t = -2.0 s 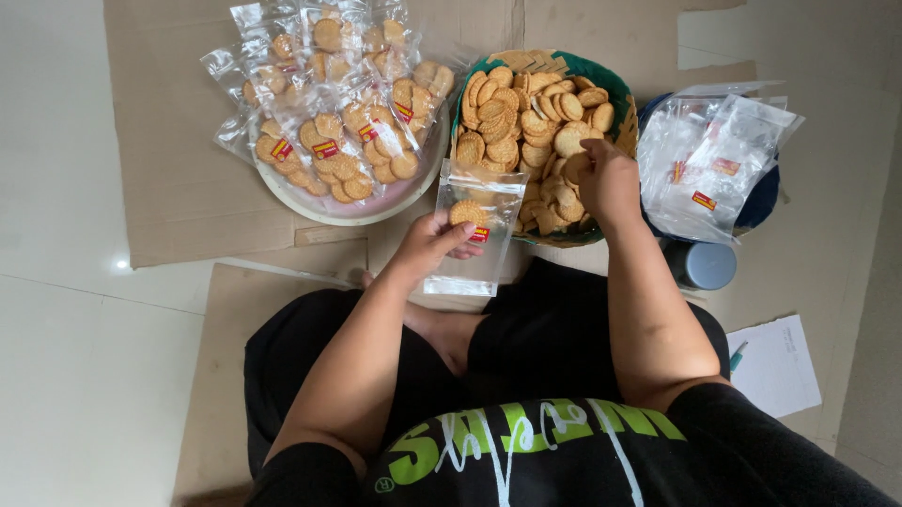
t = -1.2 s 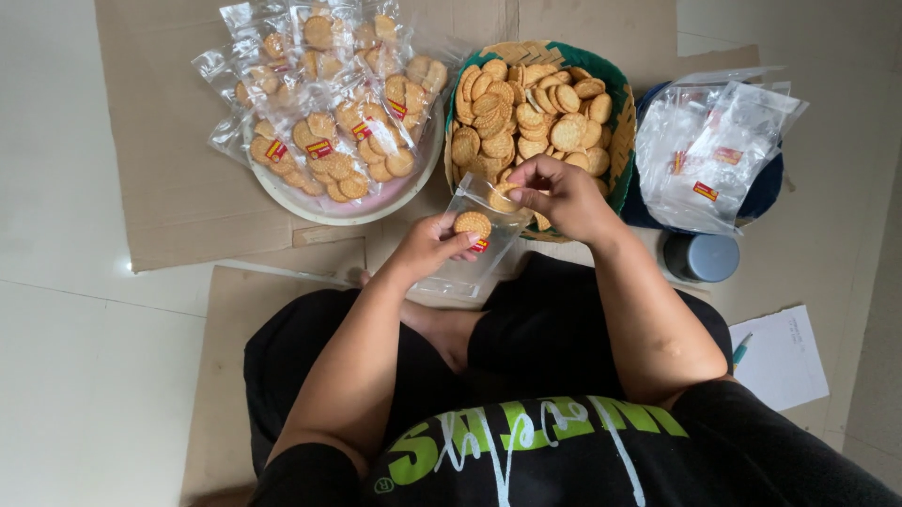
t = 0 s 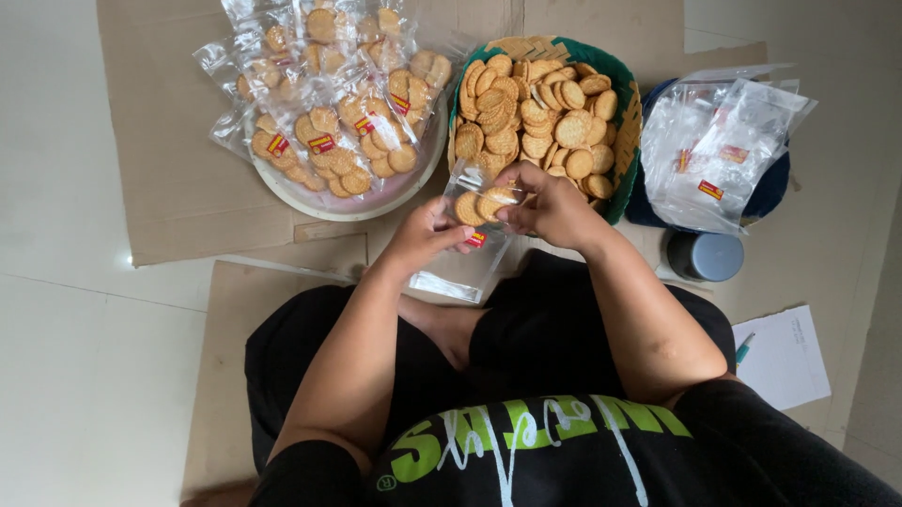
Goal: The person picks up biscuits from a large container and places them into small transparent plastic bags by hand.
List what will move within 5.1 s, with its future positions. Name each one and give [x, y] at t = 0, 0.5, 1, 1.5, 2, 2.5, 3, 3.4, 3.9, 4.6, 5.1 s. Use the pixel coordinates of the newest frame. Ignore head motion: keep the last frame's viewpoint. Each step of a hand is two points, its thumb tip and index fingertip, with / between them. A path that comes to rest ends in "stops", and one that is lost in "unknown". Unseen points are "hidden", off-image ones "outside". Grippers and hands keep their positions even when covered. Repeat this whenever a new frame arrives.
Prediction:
clear plastic bag with red label: [468, 235] [468, 250] [466, 253] [470, 254] [469, 252] [469, 255] [480, 241] [493, 223] [459, 197] [470, 208] [432, 171]
round biscuit: [471, 208] [475, 228] [479, 232] [480, 234] [467, 237] [463, 248] [459, 260] [460, 265] [409, 219] [420, 212] [385, 193]
round biscuit: [495, 204] [492, 234] [493, 242] [496, 247] [493, 246] [485, 262] [483, 263] [484, 267] [428, 238] [432, 231] [402, 213]
left hand: [472, 231]/[465, 208] [479, 240]/[480, 210] [478, 235]/[478, 208] [476, 260]/[482, 213] [480, 257]/[481, 211] [490, 252]/[489, 244] [488, 255]/[486, 247] [483, 258]/[488, 247] [423, 226]/[421, 215] [433, 220]/[431, 191] [393, 198]/[392, 178]
right hand: [502, 218]/[499, 187] [503, 235]/[500, 215] [503, 244]/[507, 228] [501, 246]/[505, 230] [503, 251]/[493, 231] [493, 246]/[495, 238] [490, 222]/[501, 215] [509, 199]/[521, 194] [513, 177]/[520, 168] [505, 205]/[514, 207] [538, 158]/[538, 156]

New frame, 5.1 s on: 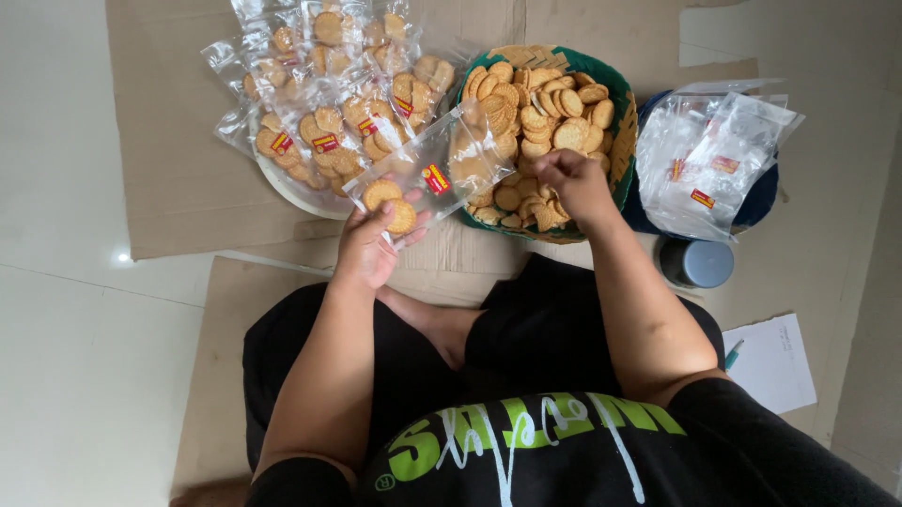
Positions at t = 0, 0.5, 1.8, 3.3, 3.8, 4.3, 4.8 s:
clear plastic bag with red label: [430, 176] [444, 179] [452, 192] [456, 203] stops
round biscuit: [382, 196] [396, 199] [402, 200] [417, 203] stops
round biscuit: [399, 217] [409, 219] [413, 222] [426, 228] [423, 229] [420, 228] [428, 232]
round biscuit: hidden hidden [513, 165] [450, 196] stops
left hand: [390, 202]/[389, 181] [403, 204]/[403, 184] [410, 205]/[409, 186] [412, 198]/[422, 199] [416, 197]/[419, 192] [415, 196]/[418, 194] [437, 212]/[428, 207]
right hand: [536, 167]/[536, 165] [505, 215]/[509, 210] [525, 169]/[534, 154] [471, 222]/[472, 202] [475, 216]/[473, 201] [473, 218]/[470, 198] [485, 216]/[468, 179]

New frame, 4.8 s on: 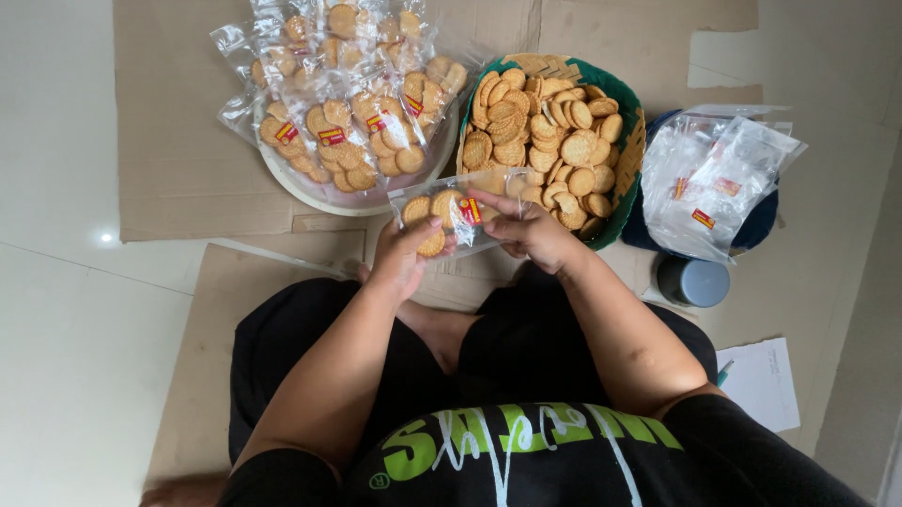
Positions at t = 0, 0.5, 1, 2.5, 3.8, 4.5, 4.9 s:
clear plastic bag with red label: [458, 213] [458, 210] [432, 181] [431, 181] [445, 200] [453, 210] [455, 210]
round biscuit: [417, 211] [411, 212] [378, 201] [379, 202] [393, 207] [403, 210] [404, 210]
round biscuit: [428, 239] [423, 239] [399, 225] [399, 226] [408, 233] [414, 236] [415, 236]
round biscuit: [448, 207] [437, 204] [404, 186] [404, 187] [421, 198] [432, 204] [434, 205]
round biscuit: hidden hidden hidden hidden [503, 192] [473, 221] [464, 224]
left hand: [439, 220]/[429, 214] [432, 216]/[427, 215] [397, 197]/[397, 197] [398, 199]/[396, 198] [413, 211]/[411, 210] [425, 217]/[422, 211] [426, 221]/[423, 212]
right hand: [488, 229]/[473, 190] [497, 228]/[482, 207] [556, 193]/[562, 191] [530, 206]/[534, 198] [517, 187]/[522, 177] [481, 240]/[471, 200] [483, 241]/[475, 209]

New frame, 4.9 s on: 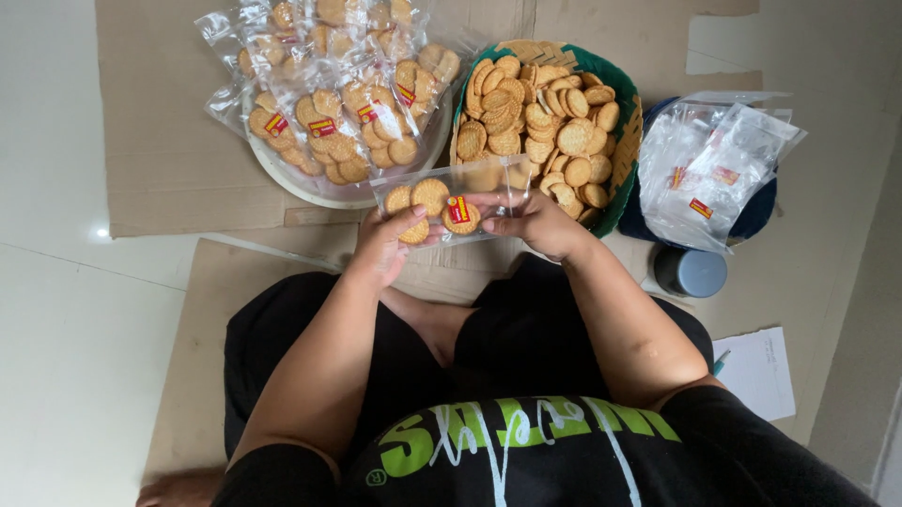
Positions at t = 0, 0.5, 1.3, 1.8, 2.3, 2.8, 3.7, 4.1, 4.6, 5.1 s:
clear plastic bag with red label: [451, 201] [453, 207] [454, 213] [451, 206] [410, 169] [413, 169] [421, 178] [432, 186] [437, 191] [438, 200]
round biscuit: [400, 201] [401, 203] [403, 205] [397, 203] [357, 183] [358, 185] [368, 190] [376, 194] [380, 196] [385, 197]
round biscuit: [411, 228] [410, 231] [411, 233] [408, 232] [376, 212] [377, 213] [386, 219] [392, 221] stops
round biscuit: [430, 196] [430, 198] [433, 200] [426, 197] [382, 168] [384, 170] [394, 176] [403, 182] [408, 185] [415, 191]
round biscuit: [461, 215] [444, 221] [431, 228] [428, 224] [395, 197] [396, 198] [405, 205] [411, 209] [413, 213] [416, 219]
round biscuit: hidden hidden hidden hidden hidden hidden [523, 157] [519, 159] [496, 189] [481, 211]
left hand: [423, 212]/[420, 204] [423, 209]/[421, 202] [427, 215]/[426, 206] [421, 212]/[419, 203] [379, 186]/[375, 182] [382, 186]/[375, 184] [390, 191]/[384, 187] [398, 195]/[392, 189] [403, 200]/[397, 192] [408, 206]/[405, 195]
right hand: [480, 232]/[471, 200] [482, 239]/[470, 211] [493, 251]/[467, 209] [483, 236]/[467, 211] [567, 169]/[572, 165] [511, 206]/[511, 196] [528, 163]/[537, 147] [524, 164]/[538, 144] [508, 187]/[517, 166] [512, 216]/[505, 194]

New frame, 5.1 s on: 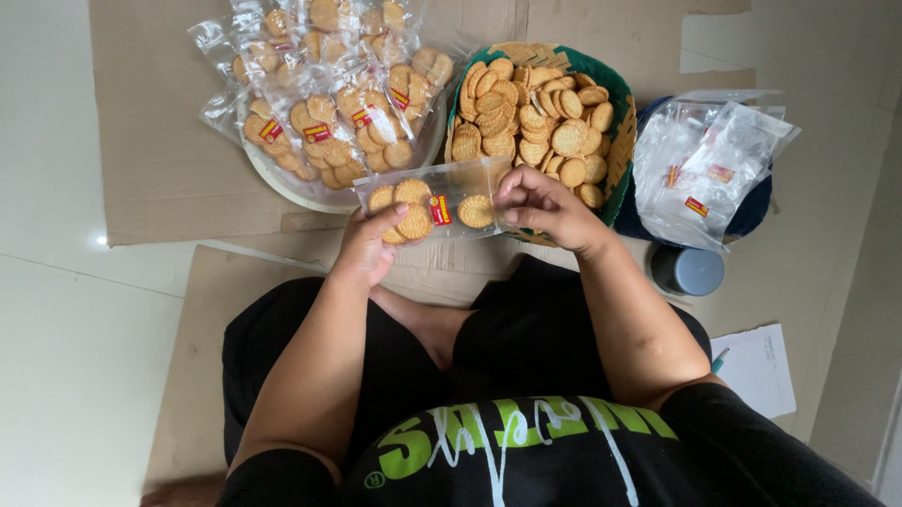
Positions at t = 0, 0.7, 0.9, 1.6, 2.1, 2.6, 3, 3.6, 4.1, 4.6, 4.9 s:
clear plastic bag with red label: [434, 201] [438, 206] [439, 212] [444, 208] [446, 199] [432, 177] [430, 179] [430, 178] [433, 185] [438, 190] [441, 196]
round biscuit: [476, 211] [466, 217] [455, 223] [451, 198] [457, 195] [436, 173] [434, 175] [435, 177] [440, 182] [445, 186] [449, 192]
round biscuit: hidden hidden hidden hidden [569, 134] [569, 134] [569, 135] [571, 125] [524, 151] [504, 171] [472, 207]
left hand: [405, 208]/[401, 198] [410, 211]/[405, 201] [416, 214]/[413, 204] [421, 213]/[419, 206] [423, 215]/[420, 203] [402, 195]/[398, 191] [402, 197]/[398, 193] [402, 198]/[397, 193] [406, 204]/[399, 197] [411, 206]/[403, 197] [415, 211]/[408, 200]
right hand: [508, 216]/[500, 195] [497, 232]/[488, 208] [490, 246]/[475, 226] [480, 225]/[464, 193] [493, 202]/[483, 180] [534, 170]/[555, 164] [553, 167]/[566, 154] [585, 129]/[596, 122] [536, 149]/[547, 141] [514, 167]/[521, 158] [493, 189]/[487, 197]

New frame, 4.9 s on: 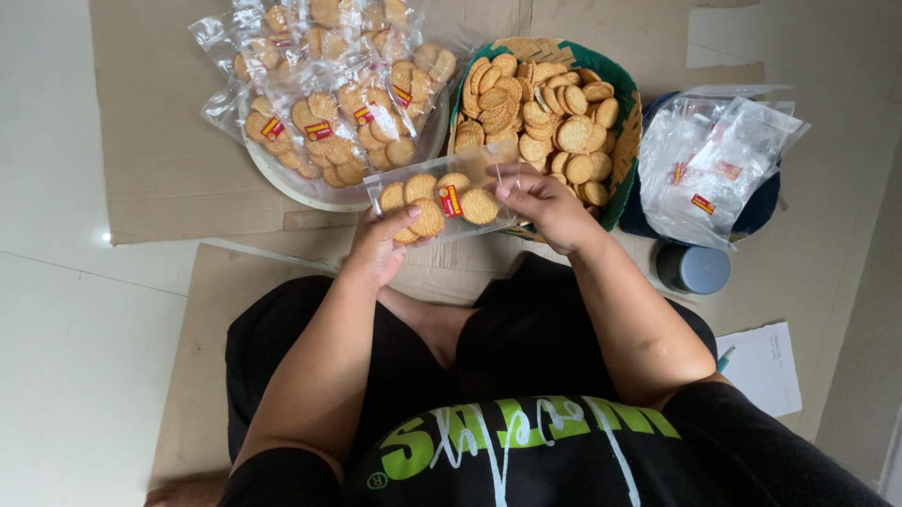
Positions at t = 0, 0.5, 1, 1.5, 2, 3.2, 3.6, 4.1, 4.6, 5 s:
clear plastic bag with red label: [445, 194] [450, 204] [450, 204] [450, 203] [453, 199] [420, 164] [419, 162] [419, 166] [424, 172] [430, 176]
round biscuit: [393, 197] [396, 199] [397, 200] [399, 202] [401, 202] [365, 187] [364, 187] [364, 187] [369, 188] [375, 191]
round biscuit: [404, 230] [406, 231] [408, 231] [410, 232] [414, 231] [388, 216] [387, 216] [387, 217] stops
round biscuit: [420, 189] [426, 193] [426, 193] [428, 194] [429, 194] [388, 171] [387, 171] [387, 172] [392, 174] [400, 178]
round biscuit: [424, 217] [427, 221] [429, 221] [431, 222] [434, 220] [402, 199] [401, 199] [403, 200] [404, 203] [409, 207]
round biscuit: [454, 190] [459, 195] [460, 196] [462, 193] [460, 189] [411, 157] [411, 157] [411, 159] [416, 163] [425, 169]
round biscuit: [478, 206] [467, 219] [465, 218] [464, 217] [465, 211] [426, 184] [424, 183] [425, 185] [429, 190] [437, 196]
left hand: [419, 209]/[412, 198] [427, 219]/[417, 196] [428, 218]/[419, 196] [429, 218]/[423, 196] [428, 213]/[428, 198] [388, 189]/[385, 181] [388, 190]/[384, 181] [388, 192]/[385, 184] [391, 193]/[388, 185] [398, 195]/[396, 190]
right hand: [499, 188]/[492, 195] [487, 213]/[480, 216] [483, 215]/[477, 213] [480, 213]/[478, 216] [481, 212]/[482, 201] [506, 190]/[505, 184] [485, 214]/[481, 205] [498, 206]/[499, 198] [536, 157]/[538, 145] [536, 158]/[541, 145]

